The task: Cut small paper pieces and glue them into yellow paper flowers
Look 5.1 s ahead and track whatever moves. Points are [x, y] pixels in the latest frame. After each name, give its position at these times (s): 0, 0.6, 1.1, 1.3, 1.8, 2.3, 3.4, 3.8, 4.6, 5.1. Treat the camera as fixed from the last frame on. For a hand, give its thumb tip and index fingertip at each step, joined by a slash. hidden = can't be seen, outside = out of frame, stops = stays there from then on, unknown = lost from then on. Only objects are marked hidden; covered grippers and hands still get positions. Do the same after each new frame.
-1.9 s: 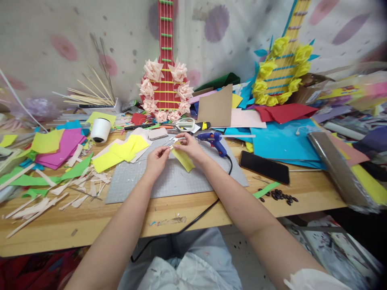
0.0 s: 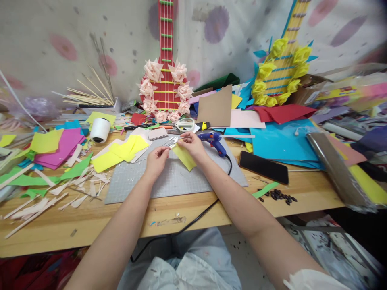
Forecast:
yellow paper piece on a thin stem: [184, 157] [183, 157] [182, 158] [182, 158] [181, 157] [183, 157] [178, 154] [175, 152] [175, 149] [175, 139]
left hand: [170, 150]/[171, 149] [169, 150]/[170, 149] [172, 149]/[171, 149] [171, 148]/[170, 150] [170, 148]/[169, 149] [174, 143]/[173, 144] [172, 152]/[168, 147] [173, 153]/[167, 149] [172, 151]/[165, 149] [169, 144]/[165, 142]
right hand: [177, 142]/[181, 137] [175, 142]/[180, 137] [172, 147]/[176, 139] [172, 146]/[177, 138] [173, 146]/[176, 138] [173, 147]/[176, 140] [173, 145]/[176, 139] [174, 148]/[174, 143] [176, 142]/[179, 138] [177, 137]/[185, 129]

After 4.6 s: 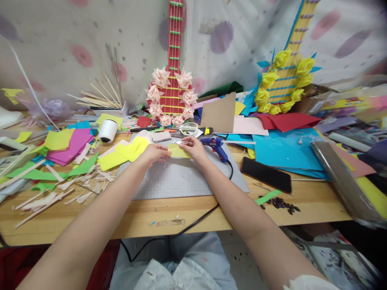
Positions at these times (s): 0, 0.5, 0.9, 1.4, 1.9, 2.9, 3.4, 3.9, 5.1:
yellow paper piece on a thin stem: [178, 151] [179, 142] [177, 134] [175, 138] [171, 138] [179, 142] [178, 138] [181, 136] [178, 138]
left hand: [175, 154]/[169, 151] [173, 147]/[169, 145] [173, 143]/[171, 143] [170, 146]/[168, 146] [163, 148]/[163, 146] [172, 148]/[174, 146] [173, 146]/[172, 147] [175, 140]/[171, 144] [171, 145]/[172, 145]
right hand: [179, 145]/[182, 142] [180, 140]/[188, 133] [171, 149]/[182, 132] [173, 151]/[178, 138] [173, 153]/[175, 149] [176, 144]/[172, 145] [174, 143]/[172, 146] [173, 145]/[177, 138] [172, 149]/[180, 144]

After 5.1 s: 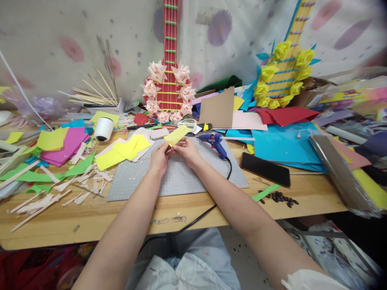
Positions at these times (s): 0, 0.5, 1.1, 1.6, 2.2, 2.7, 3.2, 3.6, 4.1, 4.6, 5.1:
yellow paper piece on a thin stem: [177, 135] [177, 136] [180, 136] [179, 136] [179, 139] [176, 146] [180, 161] [174, 154] [156, 136] [146, 131] [141, 132]
white-handled scissors: [187, 123] [187, 123] [187, 123] [187, 123] [187, 123] [187, 123] [187, 123] [187, 123] [181, 124] [181, 120] [171, 127]
left hand: [170, 142]/[171, 142] [169, 141]/[173, 142] [173, 143]/[173, 145] [172, 142]/[171, 146] [173, 142]/[170, 146] [171, 148]/[168, 149] [175, 159]/[171, 158] [169, 153]/[165, 153] [151, 140]/[147, 142] [142, 138]/[141, 140] [138, 138]/[139, 139]
right hand: [171, 147]/[179, 141] [172, 146]/[178, 142] [176, 138]/[173, 142] [175, 137]/[172, 143] [174, 139]/[173, 139] [179, 140]/[182, 137] [171, 151]/[171, 146] [178, 142]/[177, 142] [184, 126]/[183, 125] [186, 121]/[184, 119] [167, 130]/[173, 130]

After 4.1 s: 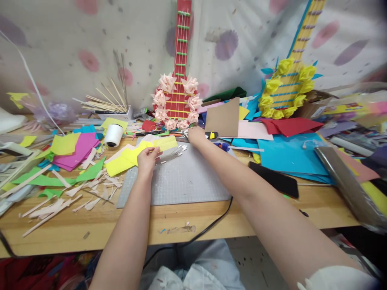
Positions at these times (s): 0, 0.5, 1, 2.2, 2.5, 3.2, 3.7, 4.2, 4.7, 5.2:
yellow paper piece on a thin stem: [164, 143] [156, 138] [150, 138] [161, 140] [160, 145] [163, 146] [163, 147] [169, 155] stops
white-handled scissors: [189, 132] [190, 128] [182, 136] [174, 152] [176, 151] [179, 152] [187, 153] [188, 159] stops
left hand: [160, 147]/[156, 148] [152, 145]/[151, 147] [147, 145]/[148, 146] [157, 147]/[157, 148] [157, 147]/[157, 148] [161, 148]/[161, 147] [165, 147]/[163, 151] [172, 155]/[170, 156] [174, 159]/[173, 159] [174, 158]/[171, 160]
right hand: [191, 134]/[190, 133] [193, 129]/[191, 127] [177, 138]/[182, 138] [166, 154]/[176, 161] [168, 154]/[179, 161] [171, 150]/[179, 160] [179, 155]/[184, 158] [183, 165]/[188, 165] [188, 167]/[195, 166] [189, 165]/[196, 163]

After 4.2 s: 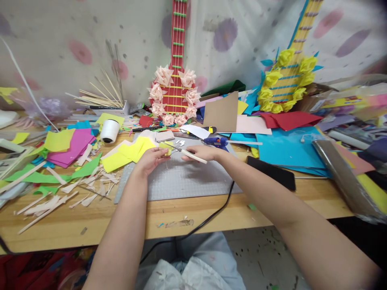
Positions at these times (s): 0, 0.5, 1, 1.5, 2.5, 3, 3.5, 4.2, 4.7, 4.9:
yellow paper piece on a thin stem: [167, 151] [169, 154] [169, 151] [167, 148] [161, 145] [175, 152] [178, 155] stops
white-handled scissors: [186, 153] [188, 154] [188, 152] [182, 147] [171, 134] [174, 135] stops
left hand: [169, 150]/[168, 151] [172, 154]/[170, 154] [172, 153]/[169, 155] [169, 147]/[167, 149] [162, 143]/[160, 146] [178, 151]/[176, 153] stops
right hand: [181, 160]/[186, 160] [186, 162]/[193, 161] [187, 160]/[194, 158] [184, 150]/[187, 146] [177, 138]/[175, 135] [173, 148]/[174, 144] [173, 151]/[175, 145] [176, 150]/[176, 143] [178, 150]/[176, 143] [176, 148]/[175, 144]

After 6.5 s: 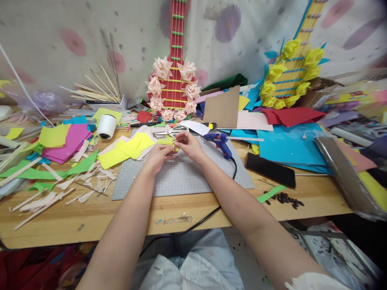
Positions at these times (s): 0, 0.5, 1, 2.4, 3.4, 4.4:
yellow paper piece on a thin stem: [177, 148] [174, 147] [173, 146] [171, 144] stops
left hand: [177, 147]/[175, 149] [173, 146]/[173, 147] [172, 143]/[172, 143] [173, 141]/[173, 141] [174, 141]/[174, 142] [172, 141]/[169, 142]
right hand: [175, 144]/[177, 138] [177, 145]/[171, 142] [177, 145]/[167, 135] [173, 143]/[179, 133] stops

